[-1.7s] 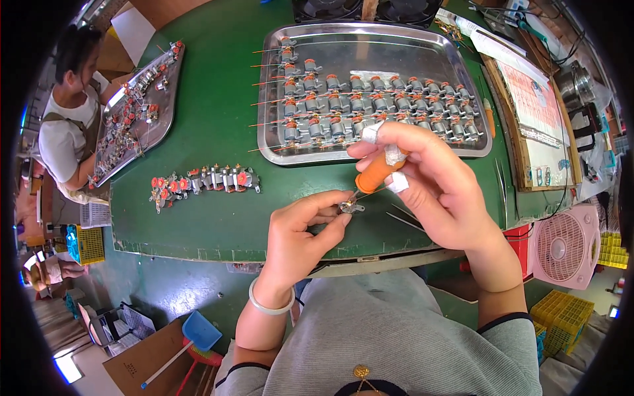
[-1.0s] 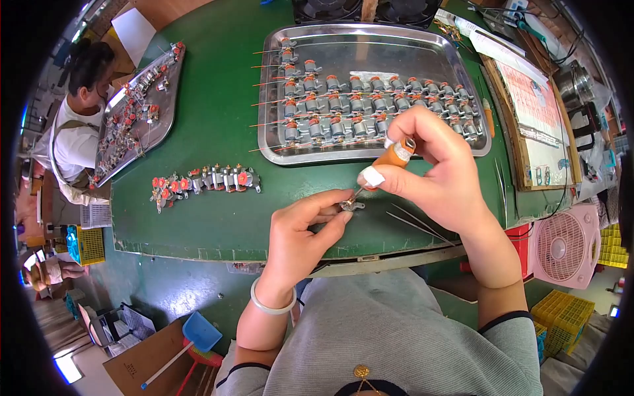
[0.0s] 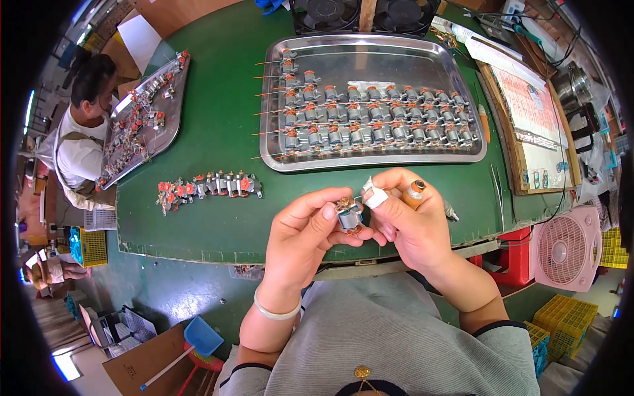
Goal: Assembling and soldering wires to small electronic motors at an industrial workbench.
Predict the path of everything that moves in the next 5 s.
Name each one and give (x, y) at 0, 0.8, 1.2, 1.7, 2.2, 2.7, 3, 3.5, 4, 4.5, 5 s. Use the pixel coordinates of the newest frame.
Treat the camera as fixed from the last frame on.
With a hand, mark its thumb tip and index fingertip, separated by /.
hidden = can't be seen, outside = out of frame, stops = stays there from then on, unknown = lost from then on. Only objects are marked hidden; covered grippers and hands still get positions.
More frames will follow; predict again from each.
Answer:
orange-handled screwdriver: (414, 194) (395, 221) (394, 223) (430, 214) (419, 238) (416, 213) (428, 201) (405, 233) (445, 217) (436, 205) (436, 220)
small metal motor with orange cap: (349, 216) (343, 202) (340, 200) (326, 197) (342, 190) (332, 183) (336, 187) (345, 189) (355, 204) (358, 207) (363, 211)
gray tape-wrapped socket tool: (450, 211) (450, 211) (450, 211) (423, 212) (393, 212) (379, 206) (385, 198) (433, 174) stops
steel tweezers: (440, 244) (440, 244) (440, 244) (440, 244) hidden hidden hidden (400, 224) (401, 219) (403, 223) (407, 200)
left hand: (327, 209)/(345, 189) (323, 211)/(318, 196) (314, 206)/(313, 193) (302, 199)/(309, 184) (320, 193)/(326, 177) (311, 190)/(317, 171) (316, 193)/(321, 178) (321, 197)/(331, 190) (331, 207)/(340, 202) (333, 209)/(343, 206) (337, 212)/(347, 205)
right hand: (376, 195)/(369, 190) (352, 223)/(351, 198) (353, 223)/(356, 197) (411, 213)/(417, 182) (392, 225)/(405, 205) (377, 225)/(388, 205) (398, 214)/(398, 208) (410, 232)/(414, 217) (410, 228)/(397, 215) (406, 219)/(386, 214) (394, 225)/(387, 186)

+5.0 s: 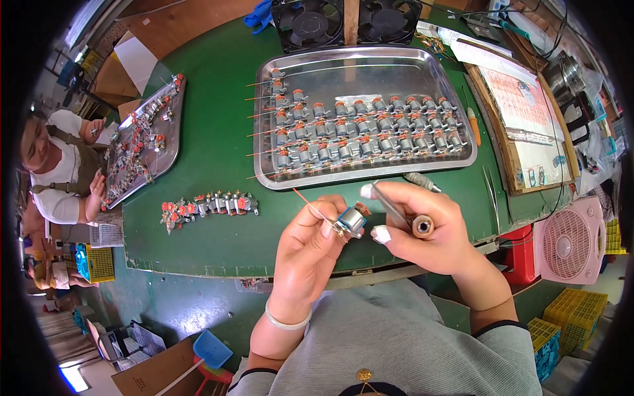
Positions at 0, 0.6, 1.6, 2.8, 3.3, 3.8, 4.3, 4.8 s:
orange-handled screwdriver: (423, 227) (425, 215) (398, 247) (390, 224) (346, 89) (348, 84) (353, 93) (274, 179)
small metal motor with orange cap: (351, 222) (362, 233) (325, 204) (330, 208) (329, 82) hidden hidden hidden
small metal motor with orange cap: (249, 203) (249, 203) (249, 203) (249, 203) (249, 203) (249, 203) (248, 193) (248, 182)
steel tweezers: (393, 209) (393, 207) (366, 227) (355, 222) (383, 218) stops
left hand: (326, 224)/(335, 217) (337, 234)/(344, 230) (336, 221)/(320, 214) (336, 227)/(311, 206) (272, 223)/(238, 197) (241, 229)/(235, 224) (243, 205)/(220, 196) (248, 192)/(233, 183)
right hand: (382, 233)/(372, 196) (388, 237)/(379, 212) (381, 247)/(371, 224) (375, 229)/(373, 207) (350, 92)/(345, 85) (354, 85)/(345, 81) (353, 96)/(327, 90) (274, 187)/(258, 166)

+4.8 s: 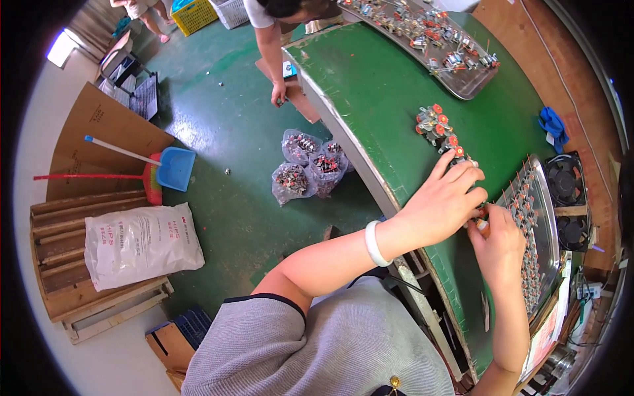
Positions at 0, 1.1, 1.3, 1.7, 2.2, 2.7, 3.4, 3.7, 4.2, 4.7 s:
orange-handled screwdriver: (482, 227) (501, 263) (532, 260) (520, 265) (516, 261) (510, 270) (502, 288) (508, 284) (515, 292) (525, 305)
small metal motor with orange cap: (481, 211) (503, 232) (505, 229) (499, 237) (494, 237) (488, 258) (481, 273) (484, 256) (489, 274) (502, 290)
left hand: (473, 213)/(479, 199) (491, 244)/(504, 221) (492, 243)/(502, 218) (488, 248)/(500, 228) (481, 240)/(494, 219) (481, 257)/(483, 244) (476, 265)/(476, 260) (479, 260)/(480, 249) (419, 227)/(421, 216) (240, 208)/(223, 193)
right hand: (472, 226)/(488, 210) (517, 235)/(502, 240) (515, 240)/(516, 230) (507, 253)/(511, 244) (499, 248)/(504, 244) (486, 260)/(496, 258) (482, 276)/(491, 271) (483, 275)/(492, 275) (492, 289)/(492, 292) (507, 299)/(506, 301)

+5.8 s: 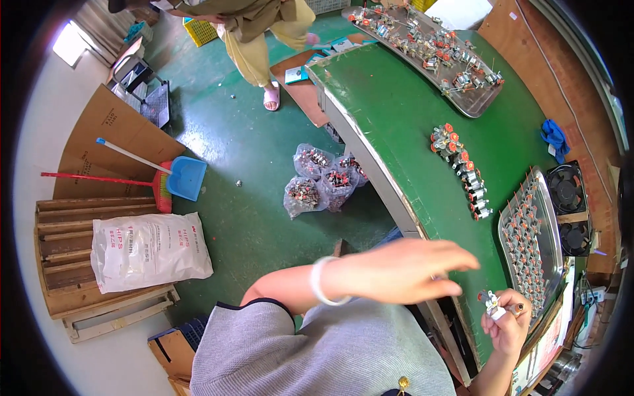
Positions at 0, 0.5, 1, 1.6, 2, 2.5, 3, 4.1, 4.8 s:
orange-handled screwdriver: (517, 309) (519, 316) (512, 314) (480, 326) (482, 334) (538, 375) (531, 391) hidden hidden
small metal motor with orange cap: (491, 301) (498, 310) (468, 267) (471, 264) (477, 276) (469, 272) (460, 263) stops
steel tweezers: hidden hidden hidden (481, 309) (489, 319) (485, 329) stops
left hand: (451, 290)/(468, 264) (489, 314)/(501, 303) (464, 262)/(469, 255) (469, 259)/(471, 252) (476, 273)/(478, 265) (469, 269)/(470, 263) (463, 261)/(462, 253) stops
right hand: (497, 310)/(494, 311) (502, 316)/(500, 318) (493, 307)/(500, 301) (476, 324)/(485, 321) (480, 335)/(491, 332) (539, 366)/(536, 364) (531, 383)/(528, 386) (527, 357)/(525, 366) (527, 357)/(524, 367)

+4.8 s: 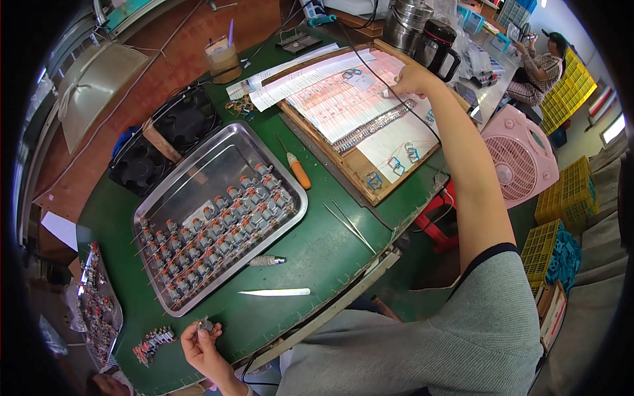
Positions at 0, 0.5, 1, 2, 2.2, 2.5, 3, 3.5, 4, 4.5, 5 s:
orange-handled screwdriver: hidden hidden hidden hidden (268, 135) (201, 259) (201, 263) (259, 286) (241, 304) (216, 301) (214, 304)
small metal motor with orange cap: (206, 325) (207, 325) (206, 325) (215, 318) (209, 323) (189, 343) (187, 350) (190, 346) (194, 341) (210, 333) (206, 330)
bunch of red-tipped needles with blue coils: (431, 117) (430, 115) (430, 108) (373, 92) (254, 223) (211, 316) (194, 315) stops
single red-tipped needle with blue coil: hidden hidden hidden hidden hidden hidden hidden (227, 295) (224, 297) (210, 321) (207, 321)
left hand: (199, 330)/(197, 324) (199, 330)/(197, 324) (201, 329)/(198, 323) (209, 323)/(205, 315) (203, 329)/(198, 320) (188, 348)/(182, 342) (186, 357)/(180, 350) (183, 352)/(182, 344) (187, 346)/(185, 337) (205, 336)/(199, 326) (202, 331)/(197, 322)
right hand: (389, 94)/(407, 92) (398, 93)/(407, 94) (412, 89)/(419, 86) (376, 57)/(391, 58) (264, 162)/(274, 158) (201, 281)/(211, 276) (196, 282)/(199, 262) (258, 288)/(239, 279) (243, 292)/(210, 295) (213, 323)/(197, 296) (208, 329)/(197, 299)

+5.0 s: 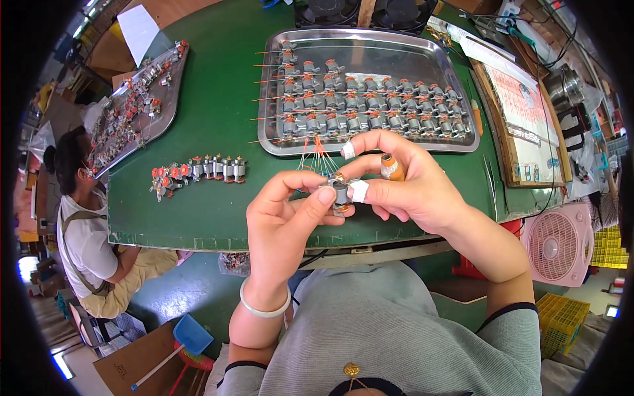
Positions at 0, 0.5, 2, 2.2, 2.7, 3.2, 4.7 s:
orange-handled screwdriver: (391, 168) (395, 179) (364, 178) (394, 178) (366, 203) (362, 210) (385, 227)
small metal motor with orange cap: (338, 194) (340, 194) (257, 159) (157, 256) (188, 268) (219, 277) (308, 202)
single red-tipped needle with blue coil: (346, 185) (344, 185) (257, 138) (244, 183) (231, 239) (226, 267) (313, 188)
left hand: (327, 194)/(325, 179) (329, 197)/(323, 178) (246, 185)/(232, 149) (158, 262)/(135, 261) (195, 235)/(181, 220) (218, 283)/(216, 263) (298, 214)/(290, 179)
right hand: (359, 193)/(351, 153) (363, 190)/(364, 162) (374, 189)/(363, 152) (402, 188)/(389, 152) (371, 208)/(362, 182) (367, 213)/(356, 187) (382, 235)/(379, 207)

